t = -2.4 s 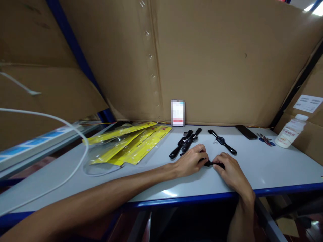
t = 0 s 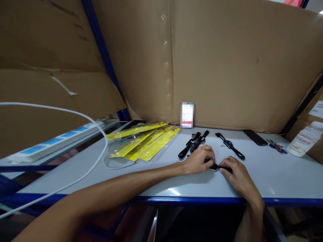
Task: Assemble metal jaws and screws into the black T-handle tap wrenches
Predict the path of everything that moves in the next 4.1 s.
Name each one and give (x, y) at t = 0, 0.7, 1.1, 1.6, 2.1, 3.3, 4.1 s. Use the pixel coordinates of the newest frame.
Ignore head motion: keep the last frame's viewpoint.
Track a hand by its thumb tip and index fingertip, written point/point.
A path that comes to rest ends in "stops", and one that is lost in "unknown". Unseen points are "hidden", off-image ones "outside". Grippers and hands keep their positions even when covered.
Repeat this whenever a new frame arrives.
left hand: (212, 161)/(214, 164) (210, 160)/(216, 157) (214, 160)/(216, 159) (212, 159)/(214, 157) (204, 157)/(216, 156) (204, 157)/(215, 156) (203, 156)/(212, 157)
right hand: (222, 169)/(220, 170) (222, 169)/(219, 169) (222, 168)/(220, 169) (222, 168)/(219, 169) (222, 168)/(219, 169) (222, 169)/(215, 162) (222, 171)/(213, 161)

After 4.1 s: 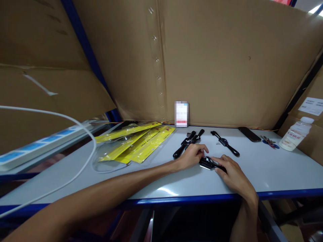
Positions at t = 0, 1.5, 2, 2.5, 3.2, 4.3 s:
left hand: (198, 155)/(208, 155) (201, 159)/(209, 163) (209, 159)/(207, 155) (209, 162)/(204, 158) (206, 161)/(207, 161) (205, 157)/(208, 161)

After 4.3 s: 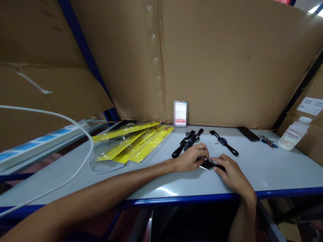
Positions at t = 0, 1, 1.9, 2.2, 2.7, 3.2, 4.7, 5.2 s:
black two-handled wrench body: (207, 163) (208, 143) (201, 137) (201, 137) (197, 143) (193, 148) (202, 138) (202, 138)
black two-handled wrench body: (222, 141) (223, 142) (216, 158) (218, 161) (217, 161) (216, 160) (212, 161) (211, 163)
left hand: (204, 157)/(207, 161) (212, 170)/(221, 161) (205, 154)/(207, 152) (205, 154)/(207, 152) (215, 135)/(211, 133) (216, 136)/(218, 134) (200, 163)/(199, 165) (200, 163)/(200, 160)
right hand: (216, 167)/(207, 160) (230, 159)/(228, 152) (221, 163)/(217, 159) (230, 167)/(224, 164) (230, 167)/(224, 166) (229, 167)/(223, 166) (225, 168)/(221, 167) (225, 169)/(222, 167)

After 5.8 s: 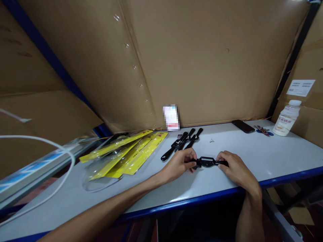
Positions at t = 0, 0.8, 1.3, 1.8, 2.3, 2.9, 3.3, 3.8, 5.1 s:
small black cap plate: (196, 164) (199, 168) (202, 166) (206, 163) (207, 161) (208, 161) (208, 160) (206, 160) (206, 163)
left hand: (199, 165)/(195, 161) (196, 164)/(198, 167) (198, 162)/(200, 166) (203, 158)/(206, 162) (204, 157)/(206, 161) (204, 156)/(208, 159) (204, 157)/(208, 159) (180, 133)/(184, 131) (176, 135)/(174, 138)
right hand: (222, 165)/(218, 164) (222, 165)/(217, 164) (222, 165)/(217, 164) (221, 165)/(216, 164) (221, 164)/(215, 163) (220, 163)/(215, 163) (221, 164)/(215, 163) (220, 164)/(215, 163) (217, 169)/(218, 172)

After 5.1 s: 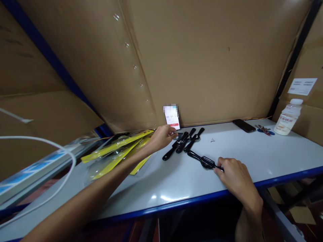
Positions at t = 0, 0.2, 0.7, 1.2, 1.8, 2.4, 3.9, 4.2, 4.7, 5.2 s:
black two-handled wrench body: (207, 162) (208, 163) (199, 164) (205, 162) (199, 159) stops
small black cap plate: (207, 162) (208, 163) (207, 162) (206, 162) (199, 159) stops
flat slotted metal jaw blade: (179, 135) (188, 143) (202, 154) (223, 154) (196, 132) (196, 148) stops
left hand: (177, 134)/(175, 137) (186, 142)/(181, 145) (200, 156)/(195, 159) (202, 163)/(199, 161) (193, 160)/(191, 161) (194, 162)/(192, 162) (197, 167)/(190, 160) (197, 167)/(189, 160) (197, 167)/(188, 163) (197, 168)/(187, 163)
right hand: (218, 168)/(219, 171) (212, 170)/(214, 174) (203, 153)/(202, 150) (221, 152)/(228, 155) (197, 137)/(195, 134) (196, 147)/(198, 144) (194, 150)/(198, 147) (194, 147)/(198, 144) stops

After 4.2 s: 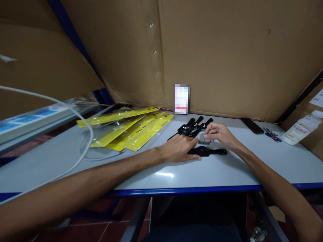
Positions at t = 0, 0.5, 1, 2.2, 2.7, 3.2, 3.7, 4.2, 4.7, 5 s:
flat slotted metal jaw blade: (204, 139) (203, 140) (204, 139) (201, 144) (201, 146) (201, 147) (202, 146) hidden hidden hidden
left hand: (200, 157)/(192, 149) (200, 158)/(191, 151) (201, 158)/(190, 151) (200, 159)/(190, 149) (187, 152)/(184, 151) (187, 150)/(186, 152) (187, 150)/(185, 152) (190, 150)/(195, 149) (190, 152)/(203, 150) (190, 151)/(203, 150)
right hand: (203, 137)/(207, 135) (202, 139)/(206, 136) (203, 137)/(207, 135) (200, 144)/(204, 141) (200, 146)/(204, 143) (202, 145)/(203, 146) (204, 143)/(204, 145) (226, 130)/(225, 131) (218, 134)/(220, 135) (218, 134)/(220, 136)

